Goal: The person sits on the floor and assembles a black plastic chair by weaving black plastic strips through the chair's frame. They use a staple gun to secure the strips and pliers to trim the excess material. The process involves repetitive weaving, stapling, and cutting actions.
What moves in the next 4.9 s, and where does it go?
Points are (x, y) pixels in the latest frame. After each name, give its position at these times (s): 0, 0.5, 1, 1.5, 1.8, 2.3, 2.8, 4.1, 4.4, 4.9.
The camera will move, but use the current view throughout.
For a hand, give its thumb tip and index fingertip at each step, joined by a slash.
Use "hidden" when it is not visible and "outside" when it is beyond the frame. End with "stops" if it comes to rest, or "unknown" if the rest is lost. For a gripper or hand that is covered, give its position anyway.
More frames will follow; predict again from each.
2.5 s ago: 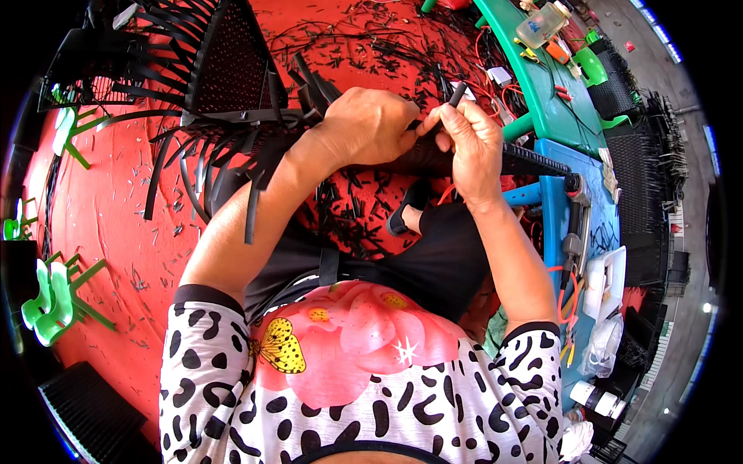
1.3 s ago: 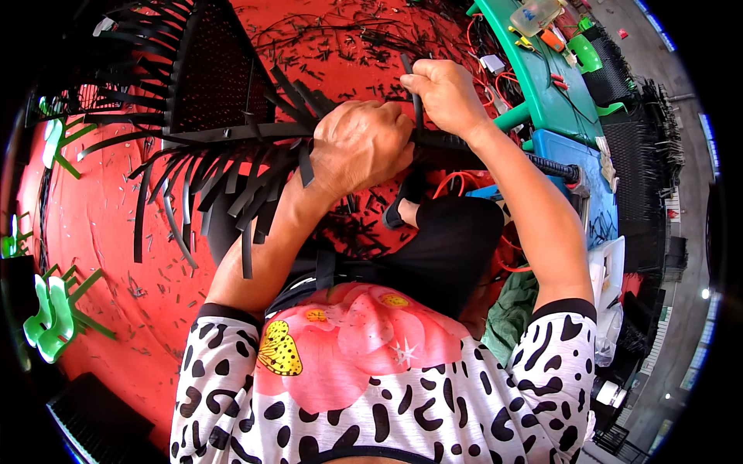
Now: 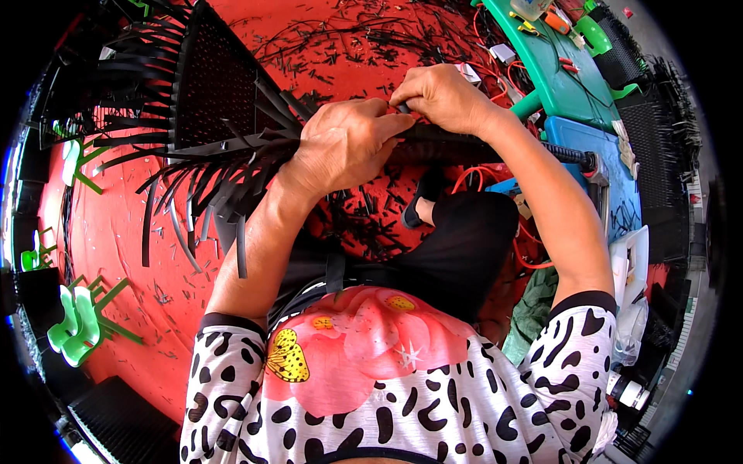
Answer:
black woven chair frame: (313, 133) (314, 130) (310, 131) (309, 131) (306, 138) (310, 139) (297, 145) (351, 118) (387, 114) (343, 122)
left hand: (385, 141)/(407, 119) (379, 138)/(406, 114) (382, 136)/(404, 112) (386, 136)/(400, 115) (386, 142)/(391, 122) (395, 147)/(385, 128) (395, 148)/(393, 129) (398, 102)/(397, 84) (413, 110)/(412, 94) (410, 121)/(413, 98)
right hand: (409, 101)/(393, 101) (407, 112)/(393, 106) (414, 116)/(398, 114) (410, 142)/(408, 134) (420, 141)/(418, 138) (408, 130)/(409, 120) (401, 123)/(407, 126) (502, 98)/(513, 82) (557, 138)/(578, 124) (580, 198)/(593, 201)

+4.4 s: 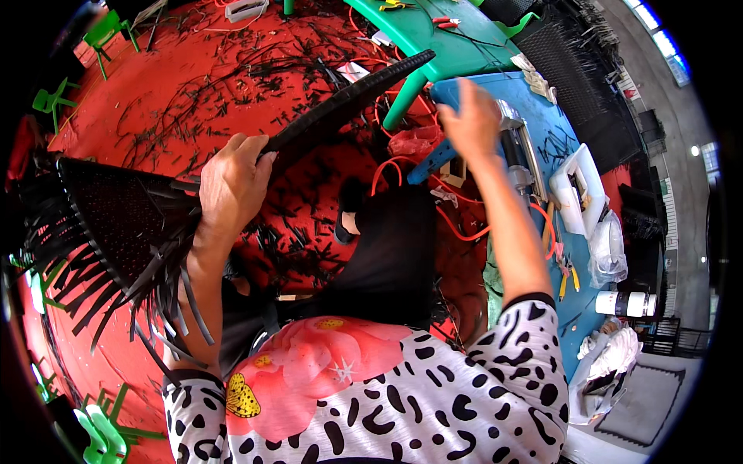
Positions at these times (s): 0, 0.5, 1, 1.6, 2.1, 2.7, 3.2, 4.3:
black woven chair frame: (250, 168) (215, 193) (220, 189) (216, 199) (217, 200) (224, 198) (223, 191) (210, 192)
gray pneumatic staple gun: (517, 151) (509, 129) (521, 91) (345, 176) (335, 173) (351, 171) (365, 164) (491, 107)
left hand: (271, 153)/(266, 138) (272, 165)/(268, 141) (271, 160)/(273, 138) (281, 161)/(281, 141) (281, 162)/(284, 142) (289, 159)/(291, 143) (281, 159)/(286, 140) (243, 176)/(247, 152)
right hand: (446, 106)/(463, 83) (502, 151)/(518, 148) (511, 126)/(517, 120) (390, 236)/(394, 224) (383, 235)/(389, 224) (396, 234)/(394, 221) (420, 210)/(423, 206) (484, 114)/(502, 106)

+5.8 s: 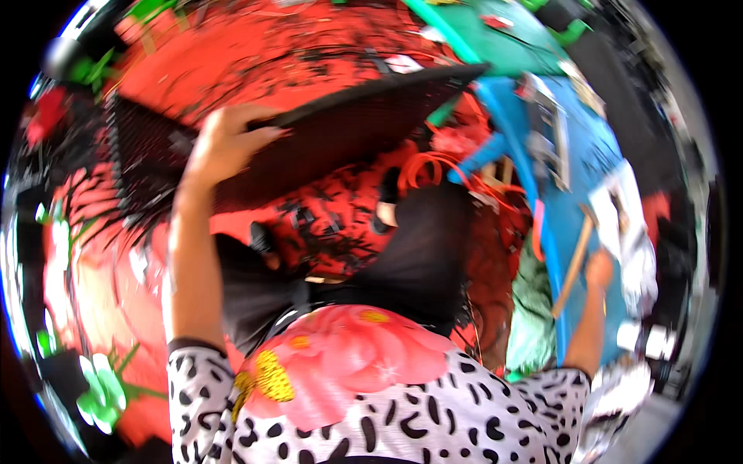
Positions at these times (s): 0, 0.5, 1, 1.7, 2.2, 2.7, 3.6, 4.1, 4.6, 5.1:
black woven chair frame: (279, 157) (232, 170) (239, 166) (238, 166) (236, 168) (239, 169) (237, 171) (239, 171) (234, 171) (225, 181)
pointed metal weaving tool: hidden (503, 207) (316, 202) (310, 203) (296, 212) (316, 214) (301, 218) (294, 217) (316, 206) (322, 197)
left hand: (270, 134)/(270, 116) (275, 136)/(278, 119) (277, 133)/(280, 117) (278, 134)/(281, 117) (279, 137)/(281, 119) (277, 137)/(280, 121) (280, 140)/(279, 124) (282, 143)/(284, 125) (280, 146)/(280, 126) (287, 153)/(288, 138)
right hand: (596, 250)/(596, 248) (518, 160)/(506, 146) (302, 172)/(298, 180) (295, 173)/(281, 169) (288, 179)/(279, 183) (289, 164)/(282, 160) (283, 158)/(276, 165) (285, 171)/(282, 172) (299, 175)/(301, 164) (293, 149)/(289, 159)

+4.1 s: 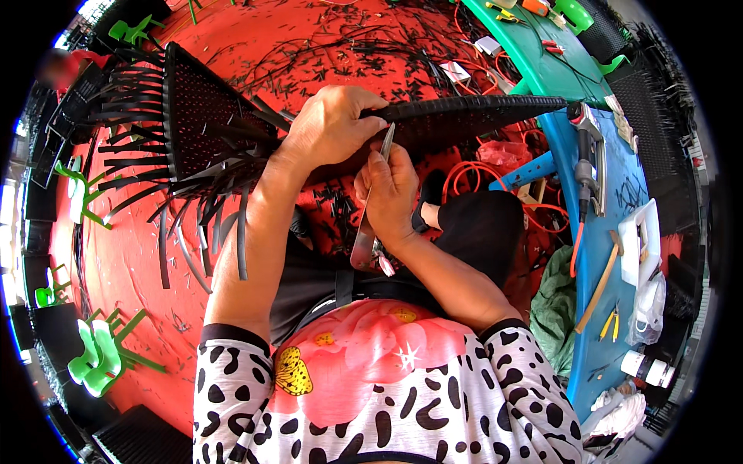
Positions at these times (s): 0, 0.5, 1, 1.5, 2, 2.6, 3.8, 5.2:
black woven chair frame: (319, 142) (317, 140) (304, 148) (283, 171) (278, 164) (281, 159) (285, 157) (352, 137)
pointed metal weaving tool: (373, 200) (393, 193) (419, 183) (434, 221) (438, 218) (445, 215) (445, 214) (589, 257)
left hand: (374, 123)/(376, 105) (373, 125)/(374, 105) (380, 134)/(382, 119) (394, 144)/(389, 131) (393, 141)/(386, 132) (394, 140)/(386, 129) (394, 139)/(387, 129) (366, 112)/(364, 94)
right hand: (373, 151)/(368, 152) (381, 159)/(384, 148) (400, 130)/(392, 140) (431, 168)/(424, 164) (436, 172)/(430, 168) (444, 170)/(437, 168) (443, 169)/(439, 168) (597, 222)/(594, 225)

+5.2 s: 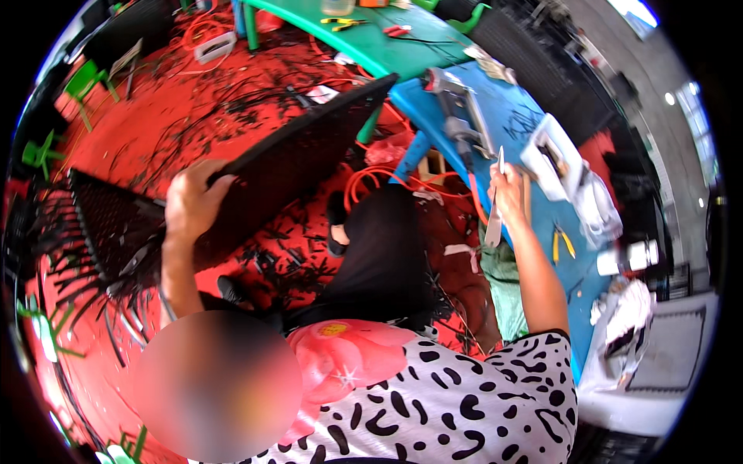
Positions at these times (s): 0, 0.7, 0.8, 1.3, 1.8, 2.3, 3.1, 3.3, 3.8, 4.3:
black woven chair frame: (226, 203) (245, 198) (249, 197) (237, 203) (188, 226) (188, 221) (189, 218) stops
pointed metal weaving tool: (497, 203) (539, 222) (539, 222) (539, 222) hidden hidden hidden hidden hidden hidden
yellow-handled pliers: (561, 240) (561, 240) (561, 240) (559, 240) hidden hidden (250, 261) (254, 252) (255, 257) (236, 222)
left hand: (229, 178)/(224, 163) (216, 178)/(218, 163) (216, 178)/(219, 163) (210, 179)/(208, 164) (241, 170)/(229, 148) (242, 164)/(236, 147) (245, 159)/(237, 145) (243, 156)/(235, 146) (242, 158)/(228, 134) (242, 162)/(222, 119)
right hand: (494, 168)/(492, 172) (544, 208)/(551, 206) (552, 211)/(559, 208) (560, 232)/(573, 229) (530, 181)/(542, 174) (539, 141)/(520, 133) (366, 183)/(320, 194) (370, 175)/(322, 193) (370, 181)/(321, 197) (357, 152)/(312, 153)

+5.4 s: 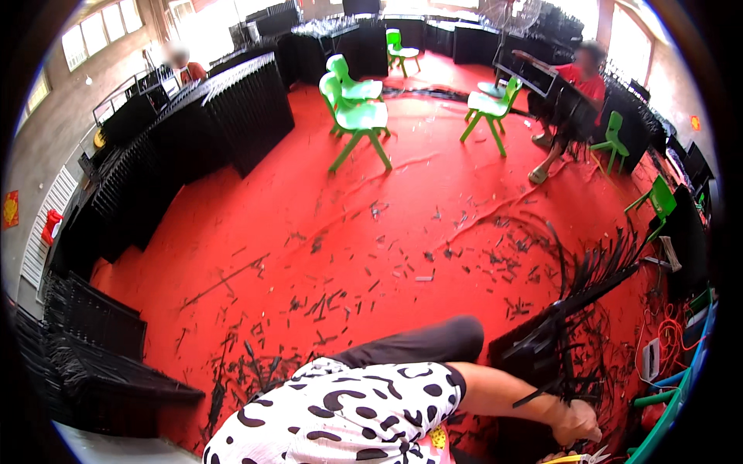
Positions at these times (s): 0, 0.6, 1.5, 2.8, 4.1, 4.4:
black woven chair frame: (557, 365) (557, 381) (562, 400) (556, 413) (550, 407) (551, 407)
yellow-handled pliers: (578, 458) outside outside hidden hidden hidden
left hand: (567, 446)/(586, 440) (564, 439)/(598, 434) (565, 437)/(595, 443) (583, 436)/(597, 428) outside (549, 455)/(563, 452)
right hand: outside/(579, 452) outside outside unknown

